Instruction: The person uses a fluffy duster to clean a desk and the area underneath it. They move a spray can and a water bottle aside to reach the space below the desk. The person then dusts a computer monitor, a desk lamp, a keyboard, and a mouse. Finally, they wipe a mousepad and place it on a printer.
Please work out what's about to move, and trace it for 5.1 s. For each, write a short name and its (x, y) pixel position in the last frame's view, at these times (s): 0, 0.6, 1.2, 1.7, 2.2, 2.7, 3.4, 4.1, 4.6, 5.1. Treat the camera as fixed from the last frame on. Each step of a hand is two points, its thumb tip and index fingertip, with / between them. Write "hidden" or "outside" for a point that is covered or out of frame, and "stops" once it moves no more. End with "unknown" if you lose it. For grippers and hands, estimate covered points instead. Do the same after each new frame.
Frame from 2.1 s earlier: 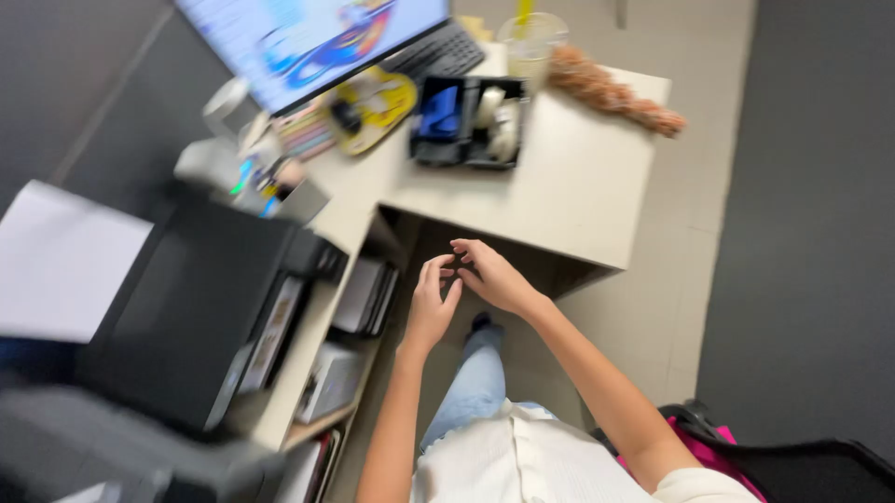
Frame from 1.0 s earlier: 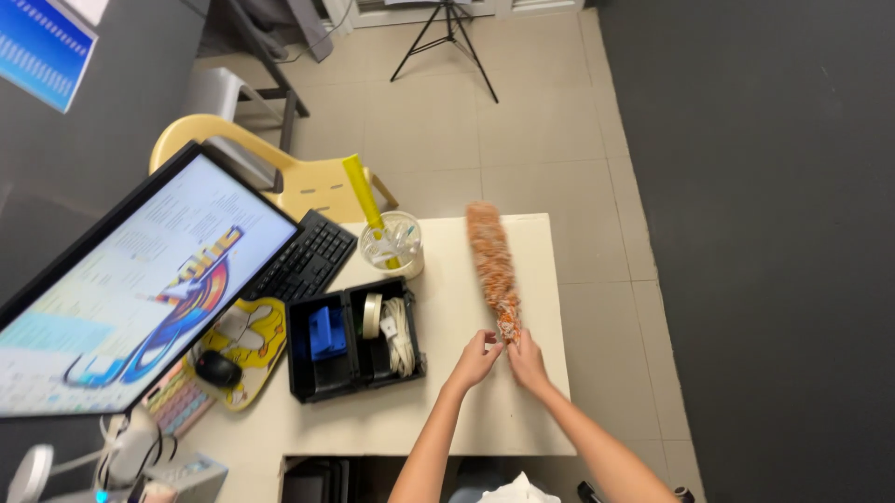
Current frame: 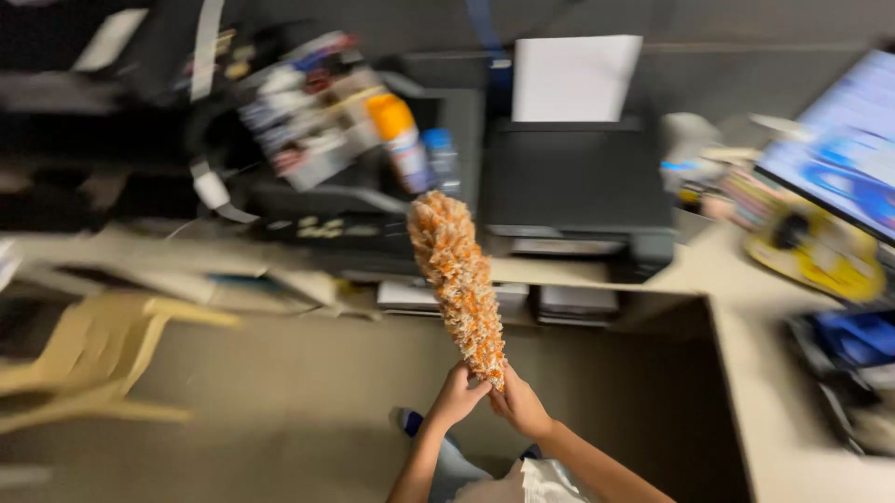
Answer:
orange fluffy duster: (459, 286) (125, 312) (52, 234) (64, 188) (94, 171) (129, 179) (141, 171) (160, 198) (130, 258) (130, 286)
black wired mouse: hidden (92, 213) (92, 213) (92, 213) (92, 213) (92, 213) (109, 210) (110, 208) (111, 216) (111, 216)
left hand: (490, 380)/(491, 357) (197, 353)/(190, 342) (68, 277)/(69, 268) (121, 196)/(121, 190) (126, 171)/(131, 169) (108, 169)/(110, 168) (108, 194)/(113, 188) (110, 225)/(111, 208) (110, 280)/(113, 272) (117, 305)/(121, 300)
right hand: (492, 387)/(491, 356) (193, 356)/(194, 347) (73, 270)/(81, 257) (69, 226)/(74, 211) (106, 222)/(102, 197) (145, 207)/(141, 189) (136, 222)/(135, 204) (141, 252)/(153, 236) (149, 314)/(158, 296) (165, 329)/(169, 313)

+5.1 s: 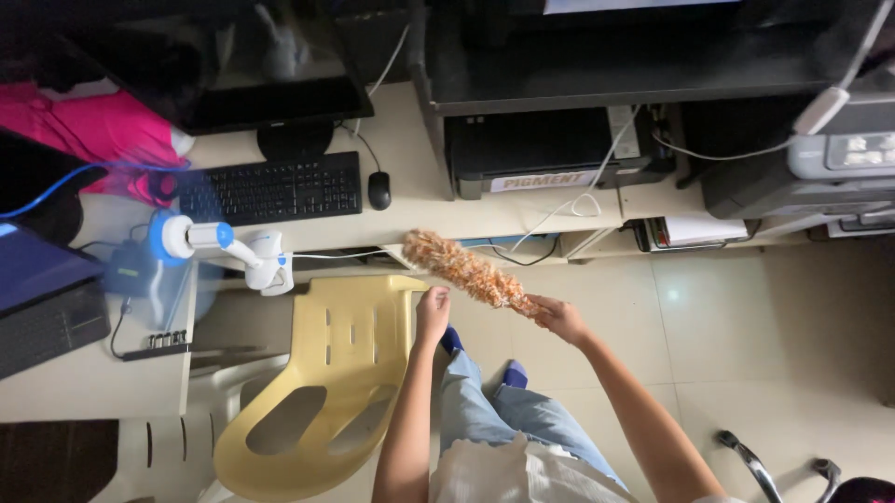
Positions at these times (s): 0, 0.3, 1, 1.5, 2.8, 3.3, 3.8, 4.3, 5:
orange fluffy duster: (468, 271) (498, 252) (662, 174) (709, 154) hidden hidden (687, 172) stops
orange spray can: hidden hidden hidden outside outside outside outside (814, 180) (410, 230)
clear bottle with blue cap: hidden hidden hidden outside outside outside outside (885, 181) (439, 220)
left hand: (446, 294)/(445, 288) (475, 297)/(475, 293) (623, 233)/(628, 224) (684, 212)/(682, 184) outside outside outside (858, 156)/outside (396, 226)/(396, 191)
right hand: (537, 314)/(525, 295) (547, 309)/(543, 290) (682, 261)/(684, 242) (701, 192)/(718, 160) outside outside outside outside (451, 213)/(433, 201)

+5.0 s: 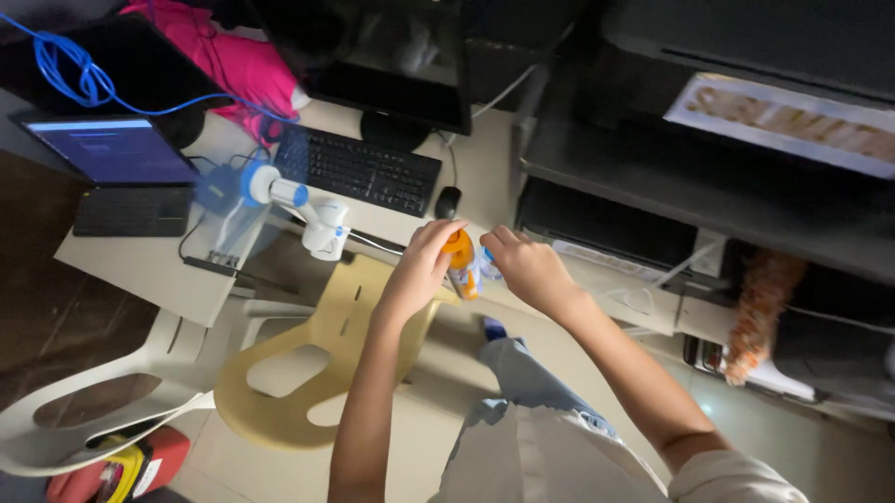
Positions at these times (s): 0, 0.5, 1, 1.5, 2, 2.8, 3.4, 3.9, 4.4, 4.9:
orange fluffy duster: (759, 310) (759, 310) (759, 310) (759, 310) (759, 310) (759, 310) (759, 310) (763, 288) (816, 407) (778, 68)
orange spray can: (460, 261) (458, 164) (503, 115) (530, 89) (530, 80) stops
clear bottle with blue cap: (489, 264) (473, 174) (512, 130) (541, 104) (543, 98) (538, 78) hidden hidden hidden hidden
left hand: (448, 254)/(461, 224) (440, 160)/(459, 133) (500, 125)/(511, 91) (525, 82)/(539, 63) (525, 84)/(538, 58) (471, 135)/(483, 108) (513, 251)/(520, 242) (690, 368)/(698, 367) (734, 366)/(746, 353) (711, 119)/(695, 42)
right hand: (503, 262)/(490, 245) (483, 173)/(478, 154) (516, 139)/(515, 119) (552, 110)/(553, 89) (551, 107)/(553, 84) (479, 143)/(494, 116) (541, 272)/(537, 260) (737, 319)/(759, 321) outside/(877, 496) (810, 260)/(833, 183)

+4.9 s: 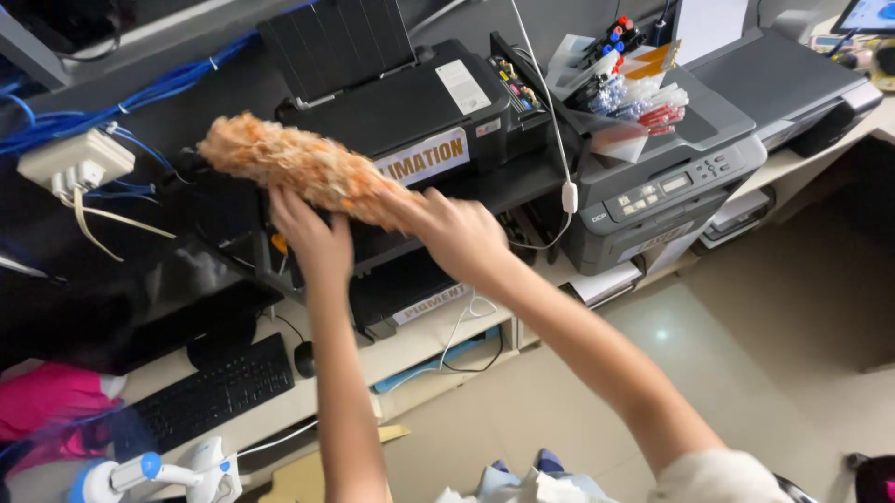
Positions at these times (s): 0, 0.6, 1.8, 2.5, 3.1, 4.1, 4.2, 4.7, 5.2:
orange fluffy duster: (308, 170) (360, 113) (468, 230) (456, 315) (452, 293) (603, 283) (596, 269) (576, 234) (541, 251)
left hand: (339, 200)/(285, 178) (349, 178)/(298, 146) (314, 265)/(290, 250) (400, 310)/(406, 306) (432, 335)/(437, 333) (559, 264)/(551, 234) (551, 261)/(540, 237) (517, 247)/(513, 239) (530, 249)/(517, 234)
right hand: (430, 230)/(389, 194) (466, 158)/(440, 141) (540, 328)/(538, 305) (523, 402)/(526, 385) (521, 359)/(520, 334) (657, 358)/(653, 331) (641, 335)/(638, 307) (596, 276)/(593, 251) (554, 285)/(546, 268)

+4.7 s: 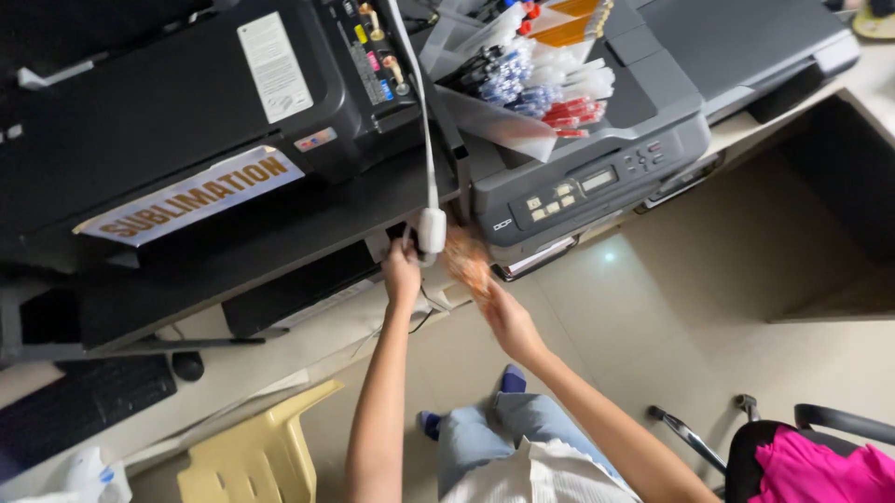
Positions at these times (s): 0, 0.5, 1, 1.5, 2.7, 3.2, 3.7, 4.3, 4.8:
orange fluffy duster: (467, 258) (454, 239) (483, 292) (515, 311) (503, 287) (506, 308) (475, 337) (456, 328) (517, 323)
white cable: (431, 296) (431, 296) (431, 296) (431, 296) (431, 296) (431, 296) (429, 300) (423, 313) (436, 305)
left hand: (415, 250)/(410, 239) (429, 254)/(414, 235) (451, 288)/(449, 281) (485, 307)/(489, 307) (510, 329)/(508, 320) (501, 343)/(507, 344) (473, 339)/(476, 336) (453, 338)/(454, 332) (455, 334)/(455, 328)
right hand: (488, 306)/(487, 277) (466, 277)/(460, 255) (504, 353)/(504, 322) (539, 401)/(544, 363) (524, 347)/(517, 316) (529, 385)/(531, 353) (522, 424)/(525, 395) (503, 403)/(501, 376) (522, 405)/(529, 386)

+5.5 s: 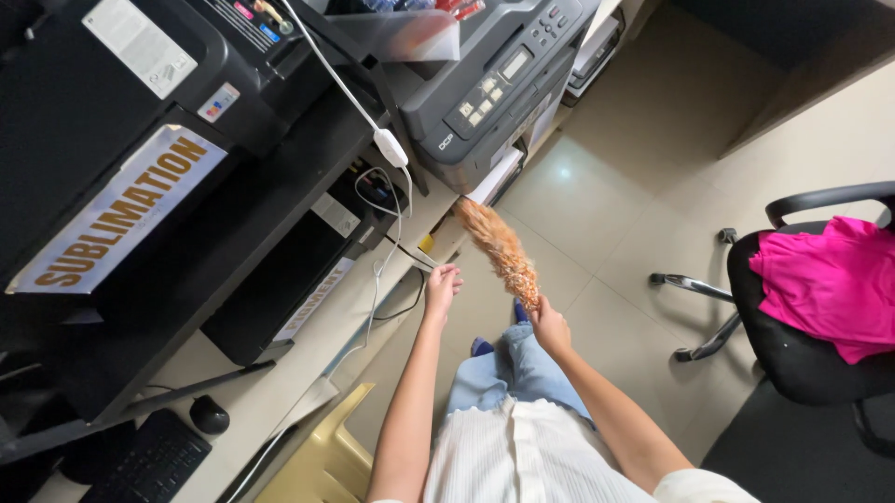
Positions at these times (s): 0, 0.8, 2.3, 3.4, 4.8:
orange fluffy duster: (499, 251) (513, 265) outside outside outside
white cable: (420, 261) (446, 261) hidden hidden hidden
left hand: (453, 272)/(454, 266) (468, 253)/(484, 251) outside outside outside
right hand: (532, 310)/(535, 294) (567, 325)/(560, 315) outside outside outside

